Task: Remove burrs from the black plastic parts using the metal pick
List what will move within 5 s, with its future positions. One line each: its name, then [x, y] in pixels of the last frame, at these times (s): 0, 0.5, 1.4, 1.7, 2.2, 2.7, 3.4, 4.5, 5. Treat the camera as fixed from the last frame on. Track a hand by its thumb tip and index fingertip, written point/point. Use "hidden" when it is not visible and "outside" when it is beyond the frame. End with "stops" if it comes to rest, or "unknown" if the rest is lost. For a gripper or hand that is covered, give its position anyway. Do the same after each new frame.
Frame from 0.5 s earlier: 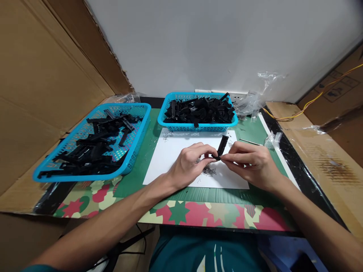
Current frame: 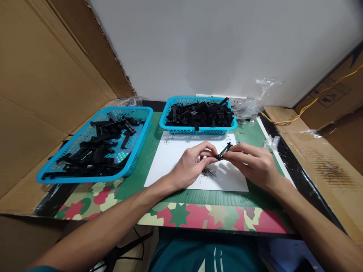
black plastic part: [224, 151] [217, 157] [219, 157] [220, 158] [219, 156] [219, 157] [220, 157] [217, 161] [215, 160]
thin metal pick: [252, 146] [252, 146] [252, 133] [228, 142] [232, 140] [230, 142] [233, 145] [223, 150] [229, 152]
left hand: [215, 159]/[216, 157] [216, 162]/[214, 158] [213, 161]/[213, 162] [214, 162]/[212, 163] [215, 160]/[214, 160] [217, 162]/[215, 162] [219, 163]/[215, 163] stops
right hand: [229, 156]/[223, 158] [227, 154]/[220, 156] [254, 140]/[255, 143] [230, 149]/[232, 150] [229, 148]/[233, 147] [229, 149]/[232, 150] [233, 152]/[234, 157] [222, 158]/[221, 163] [223, 156]/[222, 161]

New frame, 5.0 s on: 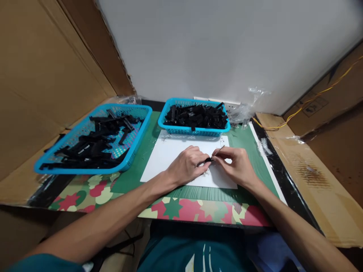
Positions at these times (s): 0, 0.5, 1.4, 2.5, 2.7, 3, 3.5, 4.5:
black plastic part: [208, 159] [178, 111] hidden hidden hidden hidden hidden hidden
thin metal pick: [220, 150] [238, 142] hidden hidden hidden hidden hidden hidden
black plastic part: hidden hidden hidden hidden [116, 130] [180, 134] [211, 150] [209, 151]
left hand: [210, 163]/[207, 164] [187, 112]/[186, 107] [124, 116]/[122, 120] [115, 144]/[118, 140] [120, 130]/[127, 116] [181, 131]/[180, 119] [212, 148]/[210, 143] [213, 157]/[212, 151]
right hand: [216, 156]/[215, 161] [239, 148]/[242, 154] [219, 157]/[216, 160] [216, 157]/[214, 159] [218, 154]/[217, 158] [223, 151]/[223, 153] [223, 159]/[223, 159] [222, 151]/[221, 151]

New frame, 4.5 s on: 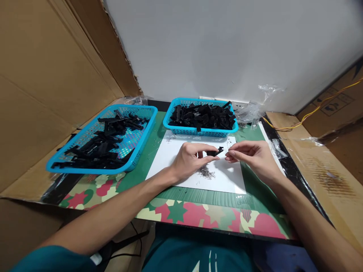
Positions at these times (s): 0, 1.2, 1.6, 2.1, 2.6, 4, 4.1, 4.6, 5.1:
black plastic part: [215, 152] [203, 144] [203, 143] [206, 140] [215, 142] [221, 159] stops
left hand: [219, 159]/[219, 152] [208, 145]/[210, 145] [209, 144]/[210, 147] [209, 145]/[211, 147] [215, 148]/[216, 150] [218, 162]/[224, 161] [218, 162]/[224, 162] [217, 161]/[222, 160] [217, 162]/[220, 164]
right hand: [229, 152]/[229, 152] [216, 154]/[211, 156] [214, 158]/[212, 157] [214, 158]/[212, 157] [215, 148]/[216, 150] [228, 158]/[227, 162] [228, 158]/[227, 163] [227, 157]/[227, 162] [225, 157]/[227, 162]

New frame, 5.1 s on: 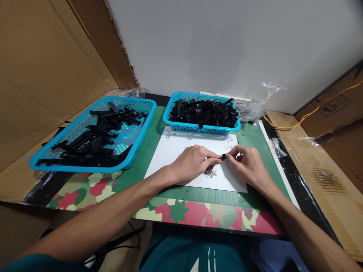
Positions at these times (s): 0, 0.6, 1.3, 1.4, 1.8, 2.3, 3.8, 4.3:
thin metal pick: hidden hidden [239, 144] [240, 146] [249, 141] [235, 145] [223, 168] [223, 168]
black plastic part: [223, 157] [222, 157] [222, 158] [222, 158] [222, 158] [223, 158] [219, 132] [214, 130]
left hand: [219, 161]/[222, 162] [221, 160]/[216, 168] [220, 161]/[221, 162] [220, 162]/[222, 161] [220, 162]/[222, 162] [221, 163]/[222, 163] [218, 141]/[215, 143] [217, 138]/[214, 142]
right hand: [227, 155]/[229, 161] [226, 156]/[229, 162] [238, 149]/[244, 155] [238, 151]/[245, 156] [242, 146]/[244, 151] [228, 150]/[230, 156] [240, 147]/[242, 152] [211, 159]/[209, 160]

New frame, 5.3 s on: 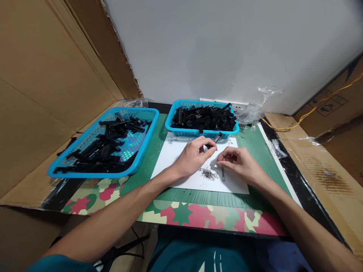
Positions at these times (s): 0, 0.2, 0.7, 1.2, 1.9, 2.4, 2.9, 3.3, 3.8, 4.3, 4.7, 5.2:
thin metal pick: [223, 174] [223, 174] [223, 174] [223, 174] [223, 174] [223, 174] [223, 174] [223, 174] [232, 161] [216, 144] [214, 146] [215, 153]
black plastic part: [216, 140] [221, 143] [222, 141] [223, 136] [227, 143] [228, 147] [223, 151] [217, 148] [215, 154] [214, 156] [212, 157] [211, 156]
left hand: [216, 148]/[217, 151] [221, 155]/[222, 154] [221, 153]/[221, 154] [219, 149]/[222, 145] [223, 155]/[226, 139] [223, 155]/[230, 144] [222, 156]/[222, 148] [213, 151]/[212, 147] [213, 158]/[212, 156] [214, 159]/[213, 157] [216, 158]/[213, 159] [215, 160]/[214, 163]
right hand: [217, 162]/[218, 164] [221, 154]/[223, 155] [223, 155]/[222, 155] [234, 149]/[231, 150] [229, 155]/[225, 158] [226, 158]/[223, 158] [230, 153]/[226, 154] [221, 170]/[230, 175] [238, 169]/[240, 172] [219, 147]/[220, 152] [219, 150]/[219, 154] [217, 154]/[218, 161]

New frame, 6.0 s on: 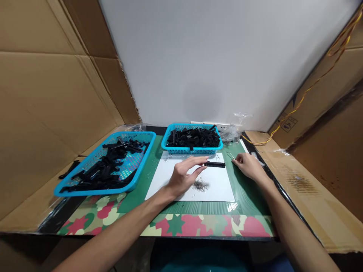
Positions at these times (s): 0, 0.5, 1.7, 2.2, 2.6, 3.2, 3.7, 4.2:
black plastic part: [214, 164] [216, 166] [232, 142] [232, 145] [210, 129] hidden hidden hidden
black plastic part: hidden hidden hidden hidden hidden hidden [141, 143] [204, 163]
left hand: [206, 168]/[208, 163] [204, 169]/[209, 163] [197, 159]/[203, 154] [183, 151]/[189, 150] [150, 142]/[156, 139] [136, 155]/[138, 154] [148, 133]/[149, 134] [207, 165]/[212, 159]
right hand: [233, 160]/[237, 165] [233, 160]/[236, 163] [235, 148]/[236, 147] [231, 150]/[234, 151] [211, 129]/[211, 128] [228, 140]/[225, 141] [219, 163]/[218, 164] [214, 165]/[214, 167]

